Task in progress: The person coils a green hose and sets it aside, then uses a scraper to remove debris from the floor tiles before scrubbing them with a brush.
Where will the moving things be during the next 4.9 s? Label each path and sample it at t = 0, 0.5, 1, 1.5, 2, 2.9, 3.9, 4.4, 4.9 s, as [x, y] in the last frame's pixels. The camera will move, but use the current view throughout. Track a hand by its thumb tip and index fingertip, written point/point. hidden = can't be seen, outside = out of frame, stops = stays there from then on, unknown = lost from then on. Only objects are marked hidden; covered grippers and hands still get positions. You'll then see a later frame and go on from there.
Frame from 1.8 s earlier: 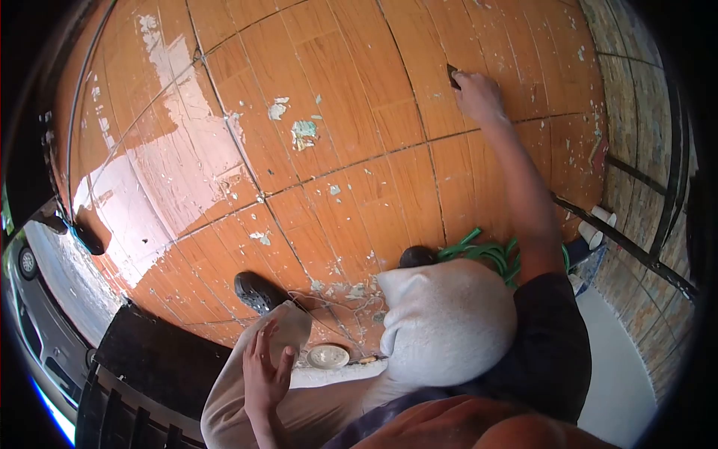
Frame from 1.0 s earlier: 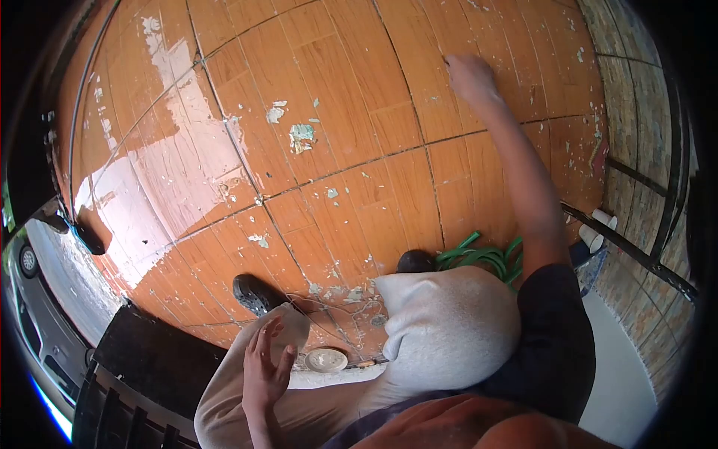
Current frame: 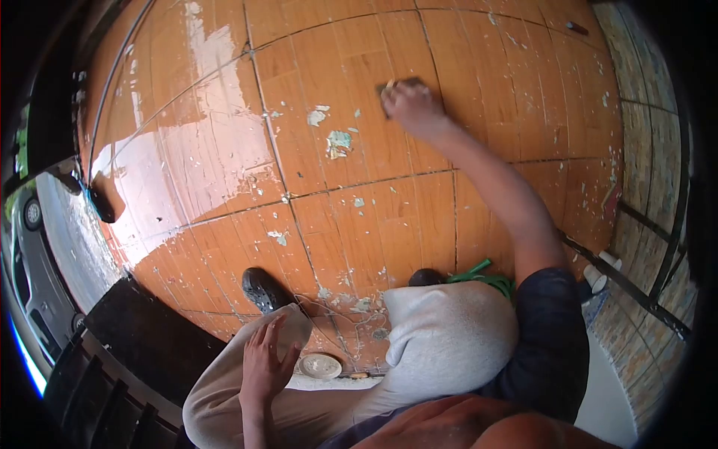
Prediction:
small flat metal scraper: [393, 92] [407, 19] [325, 47] [316, 72] [434, 142] hidden hidden hidden [189, 175]
left hand: [297, 346]/[284, 316] [301, 357]/[285, 330] [289, 370]/[269, 342] [245, 391]/[220, 347] [223, 338]/[215, 285] [164, 321]/[145, 282] [147, 315]/[128, 272] [151, 332]/[117, 288] [170, 335]/[144, 299]
right hand: [398, 95]/[396, 88] [406, 28]/[406, 24] [330, 61]/[331, 58] [322, 75]/[323, 72] [427, 153]/[439, 141] [345, 190]/[355, 185] [225, 186]/[231, 177] [337, 134]/[349, 128] [197, 180]/[203, 174]

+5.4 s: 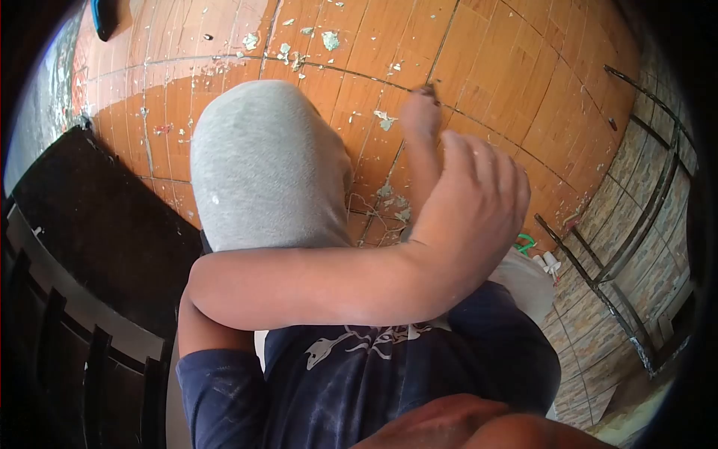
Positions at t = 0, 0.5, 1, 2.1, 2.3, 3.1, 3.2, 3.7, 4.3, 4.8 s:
small flat metal scraper: [427, 91] [460, 83] [365, 97] [352, 107] [337, 84] [419, 96] [416, 90] [403, 64] [385, 29] [451, 126]
left hand: [495, 205]/[495, 166] [513, 210]/[509, 173] [507, 220]/[506, 181] [496, 213]/[491, 175] [492, 210]/[488, 174] [456, 226]/[489, 176] [454, 225]/[487, 172] [492, 168]/[505, 123] [536, 168]/[547, 134] [536, 196]/[538, 170]
right hand: [411, 86]/[412, 83] [451, 87]/[458, 88] [372, 122]/[361, 108] [363, 127]/[355, 117] [349, 99]/[341, 93] [421, 119]/[421, 116] [414, 107]/[413, 104] [392, 82]/[391, 80] [397, 38]/[386, 30] [446, 140]/[452, 121]

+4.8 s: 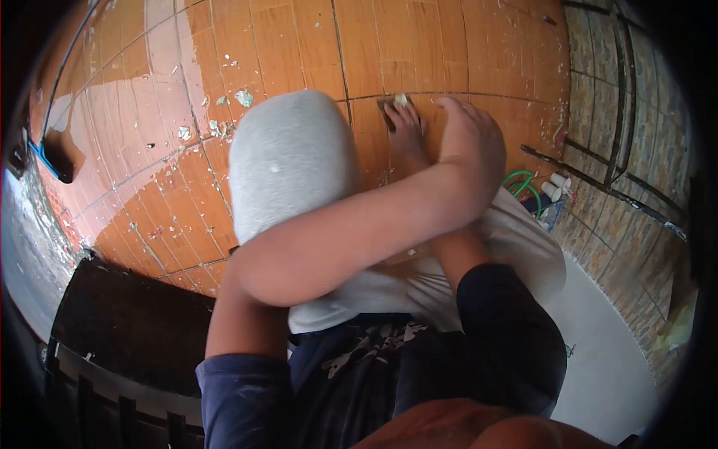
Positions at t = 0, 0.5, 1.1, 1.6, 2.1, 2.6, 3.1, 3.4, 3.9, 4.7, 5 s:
small flat metal scraper: [390, 111] [450, 114] [323, 40] [341, 33] [384, 28] [353, 35] [348, 33] [303, 34] [326, 59] outside outside
left hand: [479, 147]/[472, 119] [400, 113]/[397, 81] [417, 146]/[411, 107] [420, 200]/[386, 152] [441, 253]/[400, 225] [448, 247]/[411, 229] [468, 226]/[437, 202] [456, 231]/[424, 213] [454, 240]/[419, 224] [464, 228]/[432, 207] [470, 203]/[443, 179]
right hand: [393, 126]/[388, 107] [462, 128]/[449, 119] [340, 47]/[325, 46] [349, 28]/[344, 29] [398, 22]/[380, 25] [366, 28]/[348, 34] [360, 29]/[346, 34] [313, 31]/[301, 36] [334, 55]/[324, 59] outside outside

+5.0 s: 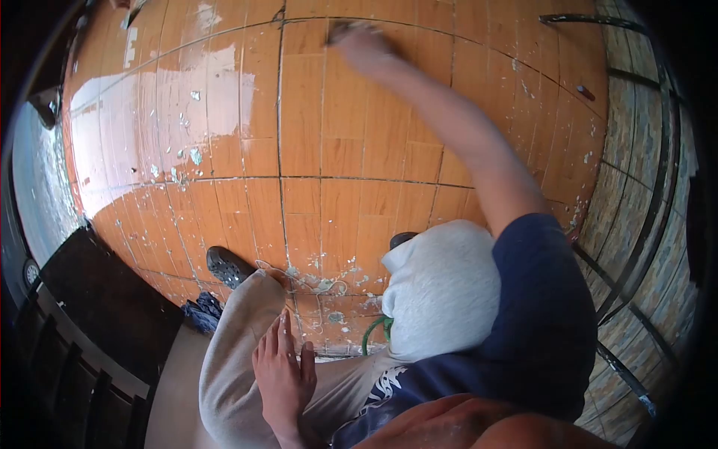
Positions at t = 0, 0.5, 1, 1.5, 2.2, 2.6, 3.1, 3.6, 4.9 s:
small flat metal scraper: [339, 33] [380, 21] [382, 29] [438, 56] [505, 129] [499, 151] [520, 114] [519, 120] [483, 144]
left hand: [305, 345]/[283, 313] [307, 333]/[285, 306] [307, 334]/[283, 309] [319, 336]/[296, 303] [346, 295]/[337, 255] [354, 278]/[348, 240] [352, 274]/[344, 244] [348, 295]/[336, 262] [358, 260]/[362, 219]
right hand: [351, 45]/[348, 41] [391, 35]/[379, 25] [388, 36]/[386, 35] [448, 73]/[439, 54] [504, 141]/[505, 118] [493, 162]/[501, 138] [516, 130]/[524, 106] [516, 133]/[523, 113] [475, 160]/[484, 136]

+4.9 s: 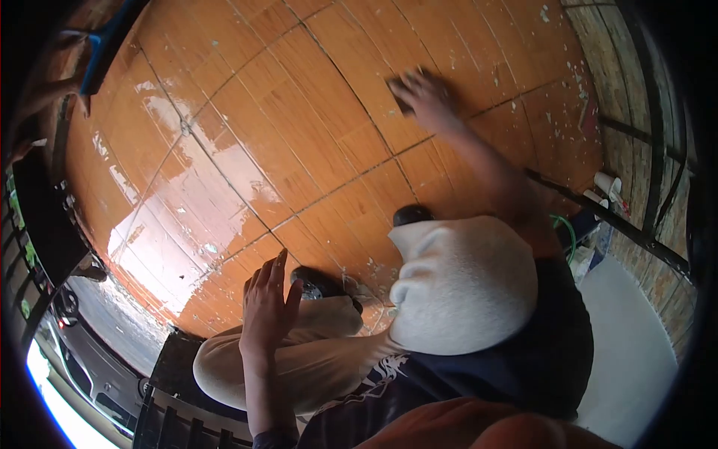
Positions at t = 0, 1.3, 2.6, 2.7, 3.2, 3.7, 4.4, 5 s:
small flat metal scraper: [401, 93] [372, 78] [363, 111] [399, 150] [400, 104] [411, 64] [436, 48] [507, 111]
left hand: [296, 282]/[284, 250] [293, 297]/[279, 274] [296, 285]/[285, 258] [299, 284]/[287, 259] [301, 277]/[291, 247] [304, 269]/[296, 242] [309, 257]/[304, 232] [316, 252]/[311, 223]
right hand: [407, 113]/[395, 86] [383, 94]/[366, 70] [371, 129]/[354, 102] [403, 164]/[390, 138] [408, 123]/[391, 100] [418, 80]/[401, 52] [439, 53]/[432, 29] [504, 118]/[518, 108]

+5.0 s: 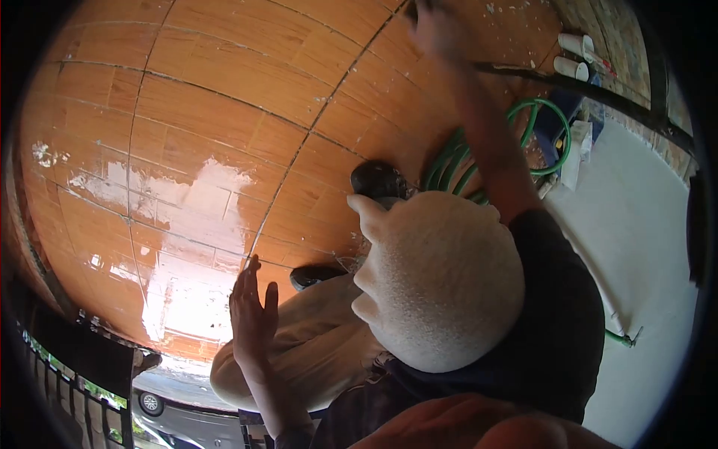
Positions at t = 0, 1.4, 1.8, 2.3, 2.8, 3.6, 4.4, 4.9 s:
small flat metal scraper: [412, 11] [423, 58] [323, 116] [302, 186] [400, 159] [439, 102] [466, 140] [471, 142]
coiled green hose: [462, 168] [462, 168] [462, 168] [462, 168] [462, 168] [462, 168] [488, 196] [486, 198]
left hand: [272, 283]/[255, 257] [290, 282]/[280, 254] [290, 283]/[276, 255] [281, 289]/[268, 262] [277, 289]/[268, 262] [284, 287]/[273, 262] [282, 270]/[271, 245] [287, 268]/[276, 240]
right hand: [413, 20]/[424, 1] [415, 94]/[415, 87] [328, 128]/[334, 106] [314, 176]/[312, 156] [403, 179]/[398, 154] [438, 114]/[442, 94] [469, 151]/[467, 136] [471, 154]/[473, 137]

